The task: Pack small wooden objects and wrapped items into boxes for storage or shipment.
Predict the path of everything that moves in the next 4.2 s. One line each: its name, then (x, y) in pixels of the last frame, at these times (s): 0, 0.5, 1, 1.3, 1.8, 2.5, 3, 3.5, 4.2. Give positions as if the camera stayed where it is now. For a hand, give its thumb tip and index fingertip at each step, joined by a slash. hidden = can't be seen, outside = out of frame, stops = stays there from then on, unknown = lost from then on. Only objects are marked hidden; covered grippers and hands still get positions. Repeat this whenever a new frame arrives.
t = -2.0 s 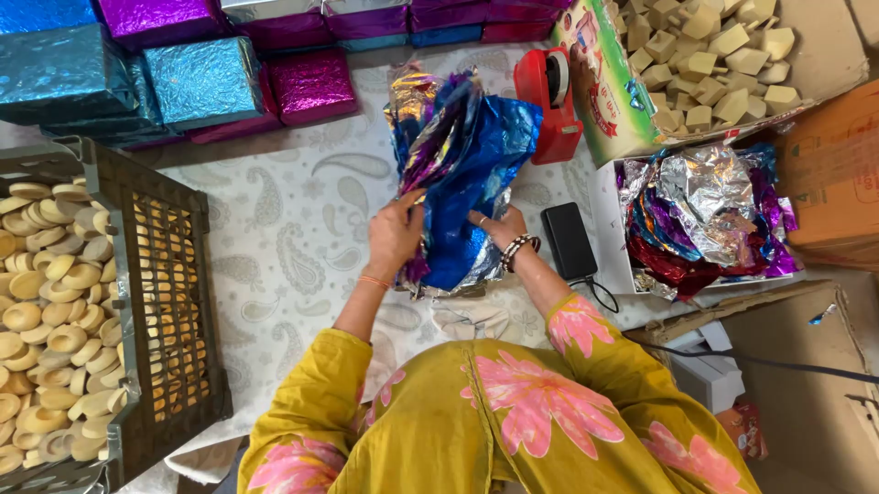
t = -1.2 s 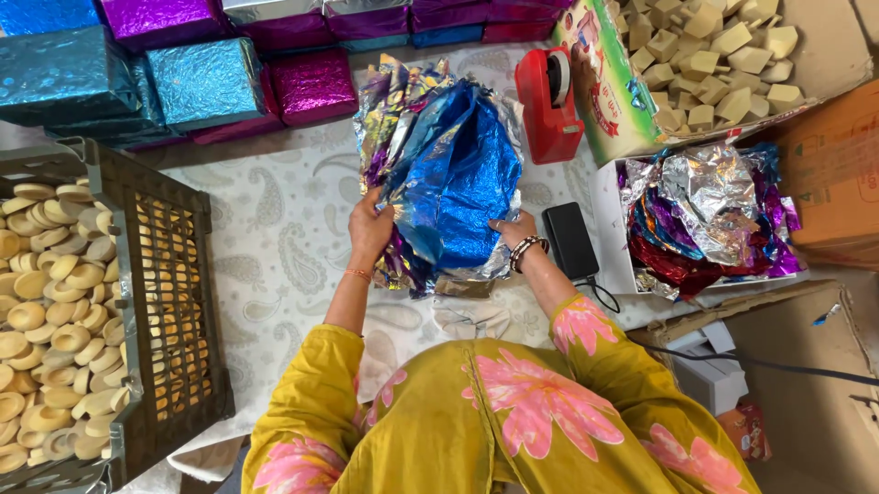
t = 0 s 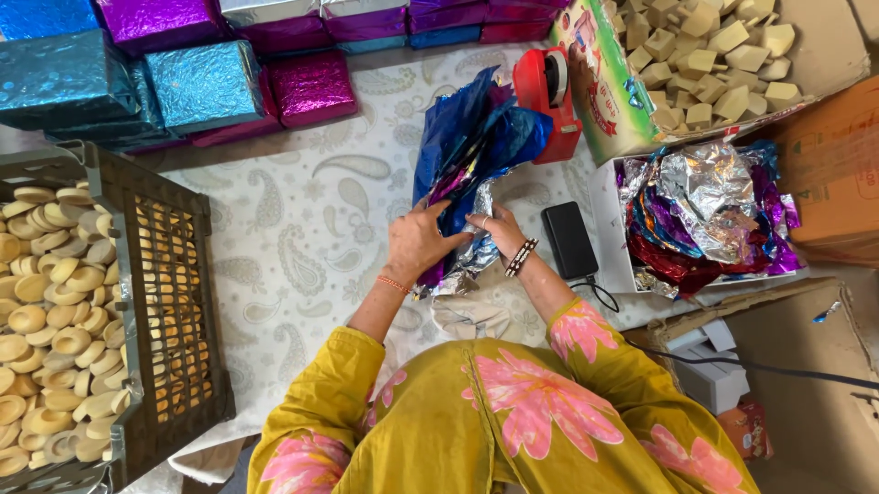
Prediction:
stack of foil wrapping sheets: (467, 178) (460, 181) (442, 179) (441, 175) (437, 176) (430, 182) (445, 193) (444, 193) (474, 195)
left hand: (468, 238)/(448, 200) (430, 214)/(434, 194) (405, 210)/(409, 189) (391, 210)/(393, 188) (389, 215)/(388, 194) (380, 220)/(371, 173) (398, 236)/(384, 193) (400, 226)/(364, 199) (447, 249)/(419, 218)
right hand: (470, 216)/(468, 207) (469, 212)/(479, 203) (482, 216)/(482, 211) (493, 218)/(492, 215) (495, 217)/(496, 214) (485, 218)/(484, 216) (513, 220)/(526, 174) (446, 248)/(436, 200) (471, 217)/(471, 177)

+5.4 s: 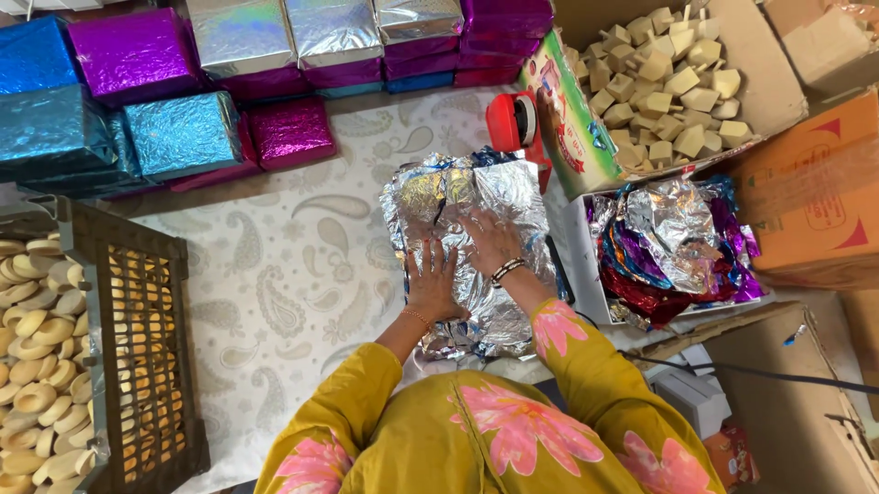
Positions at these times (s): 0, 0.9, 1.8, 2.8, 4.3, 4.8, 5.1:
red tape dispenser: (518, 134) (518, 134) (518, 134) (518, 134) (514, 130) (515, 128) (517, 115)
left hand: (468, 318)/(451, 247) (467, 320)/(450, 246) (468, 319)/(450, 246) (462, 208)/(464, 178) (477, 232)/(467, 196) stops
right hand: (468, 250)/(461, 217) (456, 219)/(459, 185) (473, 232)/(466, 219) (483, 223)/(476, 182) (517, 184)/(551, 155) (516, 168)/(543, 161) (528, 139)/(540, 137)

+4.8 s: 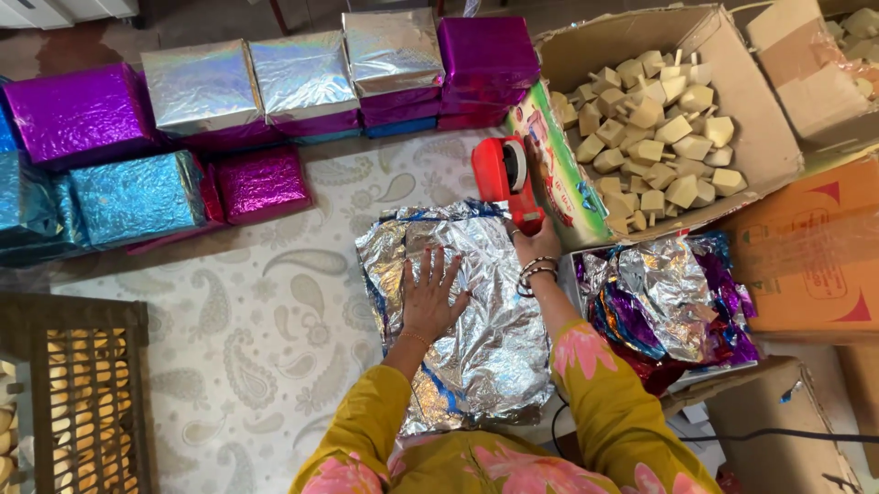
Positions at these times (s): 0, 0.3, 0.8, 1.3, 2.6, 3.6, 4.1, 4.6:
stack of foil wrapping sheets: (456, 313) (459, 311) (460, 320) (458, 319) (469, 307) (478, 252) stops
red tape dispenser: (507, 182) (510, 172) (485, 185) (468, 224) (477, 166) stops
left hand: (466, 295)/(455, 255) (466, 294)/(456, 255) (467, 294)/(458, 256) (469, 297)/(441, 255) (419, 248)/(408, 249) (462, 238)/(449, 203) (465, 315)/(454, 277) (437, 351)/(427, 318)
right hand: (508, 224)/(536, 216) (521, 197)/(533, 194) (516, 236)/(529, 218) (472, 261)/(501, 250) (491, 223)/(497, 220) (533, 168)/(538, 156) (481, 309)/(479, 280) (483, 304)/(480, 276)

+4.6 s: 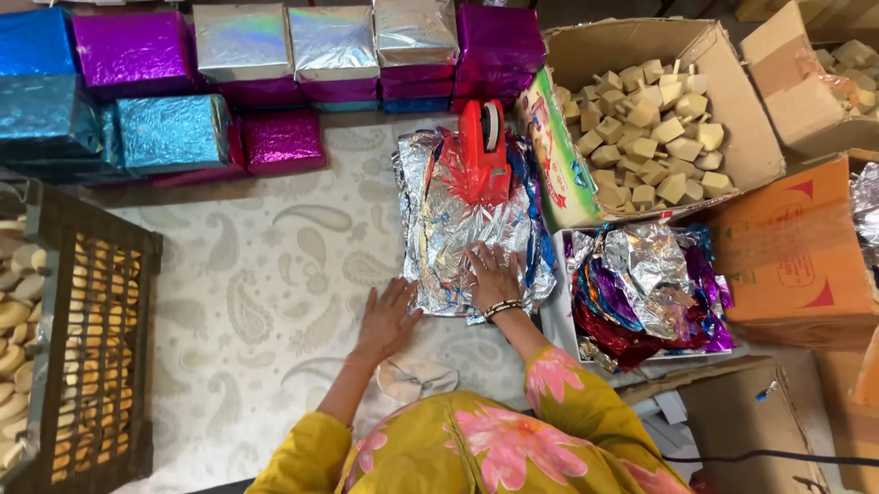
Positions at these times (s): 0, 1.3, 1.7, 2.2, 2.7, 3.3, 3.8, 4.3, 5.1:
white cloth rag: (416, 377) (470, 361) (471, 353) (482, 360) stops
left hand: (420, 314)/(413, 283) (280, 377)/(268, 348) (273, 376)/(262, 345) (275, 373)/(265, 344) (269, 383)/(258, 358) (189, 382)/(183, 364) (321, 343)/(306, 311) (316, 344)/(302, 318) (322, 331)/(305, 309)
right hand: (468, 277)/(469, 251) (475, 375)/(456, 367) (447, 387)/(449, 355) (460, 333)/(473, 314) (389, 350)/(390, 328) (417, 345)/(417, 328) (705, 307)/(705, 301) (770, 174)/(757, 171) (631, 143)/(658, 104)

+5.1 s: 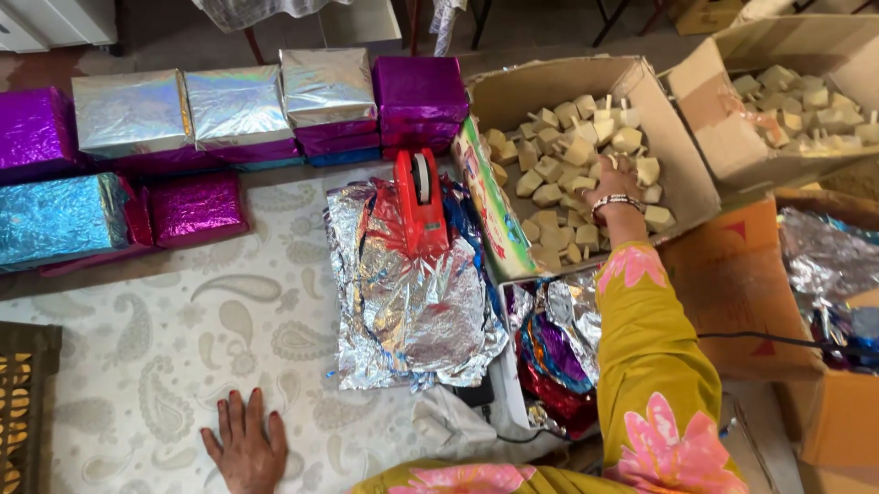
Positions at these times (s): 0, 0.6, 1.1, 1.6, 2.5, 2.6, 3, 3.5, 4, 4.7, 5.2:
white cloth rag: (450, 420) (450, 420) (450, 420) (450, 420) (450, 420) (450, 420) (450, 420) (439, 421) (318, 426) (394, 431) (400, 434)
handful of wooden spinning tops: hidden hidden hidden (545, 189) (313, 354) (299, 360) (269, 359) stops
left hand: (274, 413)/(255, 390) (275, 416)/(257, 392) (278, 413)/(260, 390) (276, 415)/(259, 393) (268, 422)/(251, 396) (266, 424)/(247, 398) (268, 423)/(238, 400) (258, 429)/(234, 406) (295, 399)/(326, 393) (312, 429)/(292, 396) (298, 437)/(281, 408)
right hand: (579, 192)/(600, 154) (562, 182)/(572, 151) (532, 202)/(531, 170) (532, 206)/(529, 176) (325, 375)/(297, 350) (308, 379)/(283, 353) (406, 417)/(404, 396) (443, 429)/(427, 419) (301, 463)/(295, 427) (397, 434)/(389, 420) (390, 454)/(384, 428)

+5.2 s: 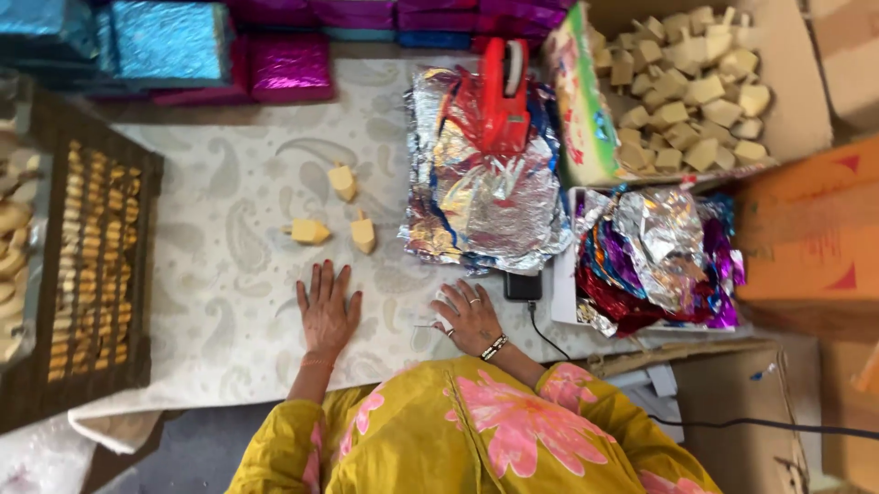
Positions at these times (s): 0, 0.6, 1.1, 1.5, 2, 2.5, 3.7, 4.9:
white cloth rag: (446, 313) (438, 311) (434, 309) (432, 317) (426, 317) (428, 317) (433, 318) (390, 293)
round wooden disc: hidden hidden outside outside outside outside (55, 356) (300, 278)
round wooden disc: hidden hidden hidden hidden hidden outside (8, 370) (230, 291)
left hand: (357, 294)/(345, 267) (100, 285)/(75, 242) outside (14, 233)/(4, 214) (7, 255)/outside outside (64, 378)/(53, 340) (294, 292)/(304, 270)
right hand: (436, 325)/(434, 302) (422, 318)/(408, 301) (411, 315)/(404, 298) (408, 320)/(402, 302) (403, 320)/(397, 304) (403, 318)/(398, 301) (408, 321)/(404, 304) (378, 304)/(372, 283)

